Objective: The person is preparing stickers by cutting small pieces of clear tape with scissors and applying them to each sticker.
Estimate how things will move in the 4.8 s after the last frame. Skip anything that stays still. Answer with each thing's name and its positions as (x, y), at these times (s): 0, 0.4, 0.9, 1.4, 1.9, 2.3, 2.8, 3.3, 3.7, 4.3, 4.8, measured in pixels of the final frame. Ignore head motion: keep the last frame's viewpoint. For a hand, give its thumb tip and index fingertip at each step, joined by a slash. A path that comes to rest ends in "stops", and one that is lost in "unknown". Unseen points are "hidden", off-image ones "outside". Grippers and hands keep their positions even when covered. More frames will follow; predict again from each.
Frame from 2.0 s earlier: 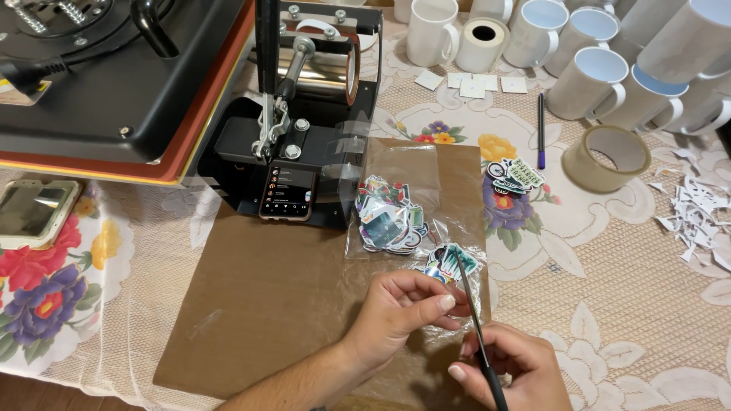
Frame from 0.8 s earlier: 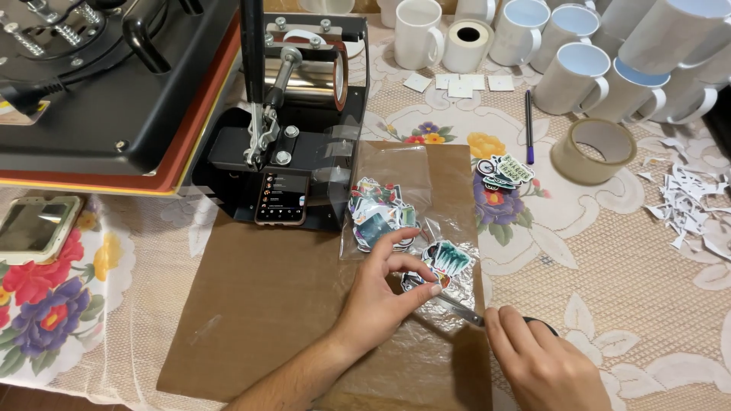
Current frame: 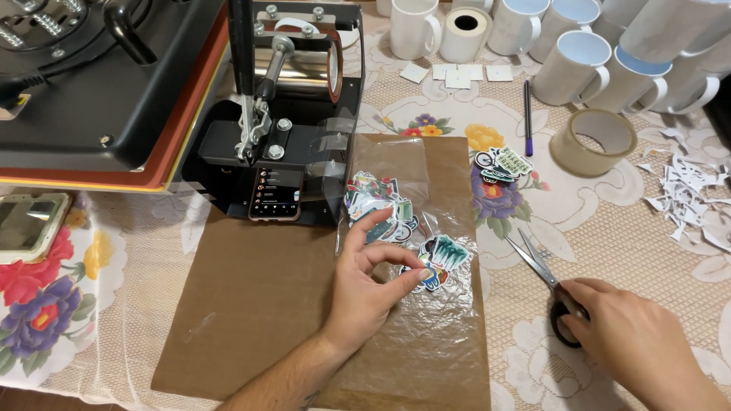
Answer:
teal and white sticker: (449, 252) (449, 252) (440, 260) (462, 249) (443, 279) (441, 282) (438, 283) (465, 254) (501, 168) stops
left hand: (427, 272)/(392, 215) (430, 275)/(398, 217) (427, 273)/(396, 219) (430, 280)/(401, 224) (438, 287)/(409, 232) (440, 287)/(405, 227) (436, 283)/(400, 222) (418, 269)/(394, 218) (428, 276)/(424, 260) (437, 285)/(440, 276) (427, 272)/(430, 262)
right hand: (569, 319)/(566, 293) (457, 274)/(446, 242) (448, 281)/(435, 248) (476, 249)/(480, 283) (459, 276)/(457, 308) (455, 284)/(431, 299) (454, 293)/(433, 310) (471, 262)/(468, 253) (486, 210)/(485, 194) (452, 274)/(453, 279) (475, 277)/(461, 275)

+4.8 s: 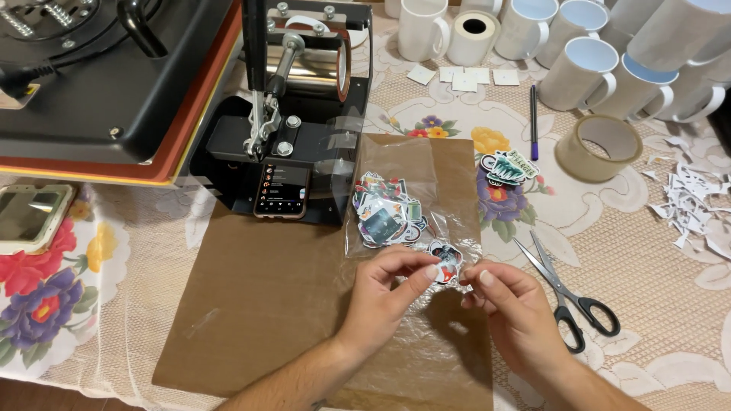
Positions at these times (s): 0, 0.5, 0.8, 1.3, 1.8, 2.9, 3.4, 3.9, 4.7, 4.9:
black-handled scissors: (560, 290) (560, 290) (560, 290) (560, 290) (560, 290) (561, 292) (569, 298) (515, 360) stops
strip of clear tape: (452, 282) (451, 285) (447, 286) (446, 286) (446, 286) (440, 286) (441, 284) (504, 318) (497, 328) (496, 326)
left hand: (435, 271)/(438, 261) (443, 286)/(443, 277) (438, 280)/(437, 276) (435, 278)/(436, 273) (436, 277)/(435, 276) (438, 283)/(435, 282) (439, 280)/(436, 277) (496, 314)/(494, 311) stops
right hand: (482, 277)/(468, 275) (474, 290)/(459, 281) (471, 296)/(456, 281) (469, 299)/(455, 282) (466, 298)/(453, 281) (577, 319)/(577, 288) (574, 335)/(581, 294) (477, 396)/(488, 364) (465, 380)/(481, 361) (466, 377)/(482, 360)

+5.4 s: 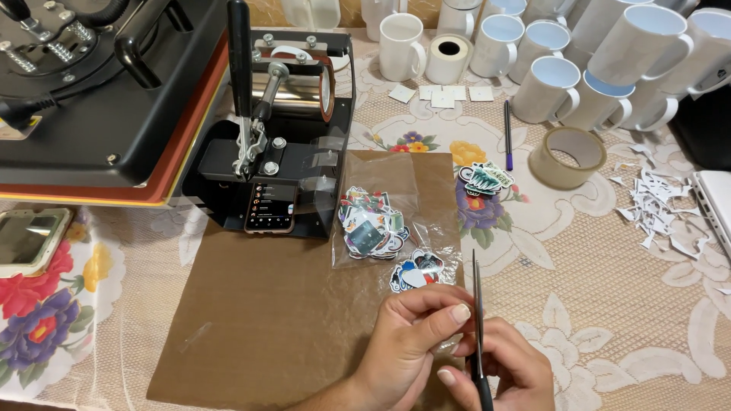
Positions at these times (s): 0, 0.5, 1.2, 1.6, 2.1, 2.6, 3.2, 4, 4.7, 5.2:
black-handled scissors: (479, 348) (481, 351) (477, 322) (480, 322) (541, 289) (521, 283) stops
left hand: (464, 313)/(465, 314) (463, 313)/(465, 315) (445, 295)/(445, 241) (444, 292)/(446, 236) (416, 286)/(392, 231) (396, 280)/(371, 234) (393, 279)/(370, 239) (399, 281)/(388, 260) (396, 276)/(382, 250) (401, 278)/(372, 230)
right hand: (440, 369)/(455, 357) (439, 353)/(456, 338) (515, 327)/(498, 310) (507, 324)/(497, 311) (533, 318)/(546, 273) (530, 304)/(520, 267) (416, 292)/(421, 274) (415, 282)/(401, 285) (412, 289)/(397, 286) (409, 293)/(392, 285)

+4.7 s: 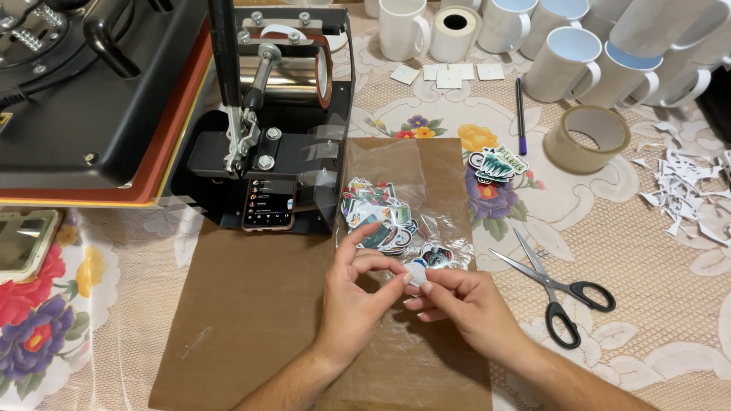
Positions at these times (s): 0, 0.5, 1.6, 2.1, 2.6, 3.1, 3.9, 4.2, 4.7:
small oval sticker with white back: (415, 273) (415, 279) (413, 279) (493, 174) stops
blue and yellow sticker: (419, 266) (419, 266) (419, 266) (419, 266) (419, 266) (417, 272) (417, 269) (422, 276) (424, 280)
left hand: (407, 275)/(392, 247) (412, 277)/(380, 226) (408, 274)/(379, 221) (412, 283)/(410, 260) (410, 282)/(417, 279) (417, 283)/(408, 239) (404, 269)/(406, 260) (412, 278)/(421, 266) (419, 284)/(426, 270)
right hand: (423, 286)/(407, 283) (421, 290)/(402, 282) (419, 293)/(420, 286) (500, 188)/(498, 169) (434, 279)/(430, 265) (455, 269)/(454, 265) (434, 287)/(433, 280) stops

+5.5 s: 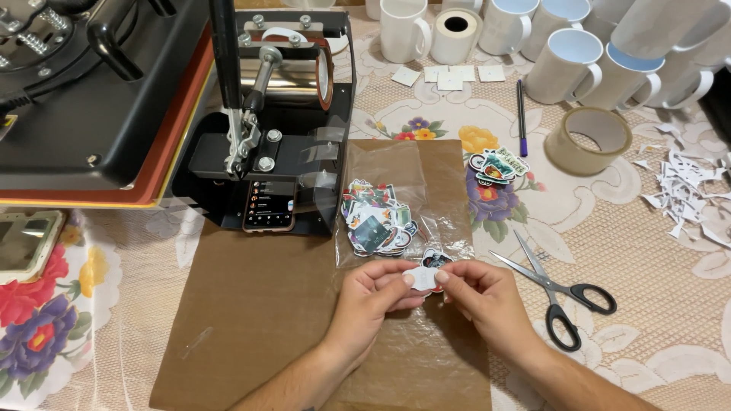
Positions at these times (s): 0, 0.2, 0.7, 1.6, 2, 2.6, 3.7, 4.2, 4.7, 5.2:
blue and yellow sticker: (423, 279) (417, 284) (510, 175) (508, 163) stops
left hand: (413, 278)/(418, 266) (421, 286)/(411, 275) (408, 274)/(413, 267) (272, 242)/(238, 211) (291, 222)/(256, 182) (295, 218)/(260, 184) (266, 215)/(253, 183) (235, 214)/(254, 201) (285, 220)/(267, 189) (279, 221)/(252, 179)
right hand: (439, 277)/(435, 280) (432, 283)/(430, 288) (501, 180)/(499, 184) (568, 215)/(574, 195) stops

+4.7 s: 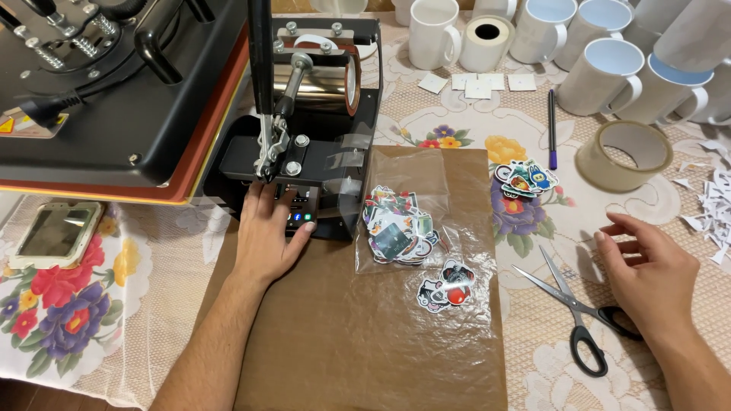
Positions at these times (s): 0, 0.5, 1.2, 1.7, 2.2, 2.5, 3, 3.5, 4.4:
left hand: (310, 224)/(294, 192) (304, 226)/(281, 183) stops

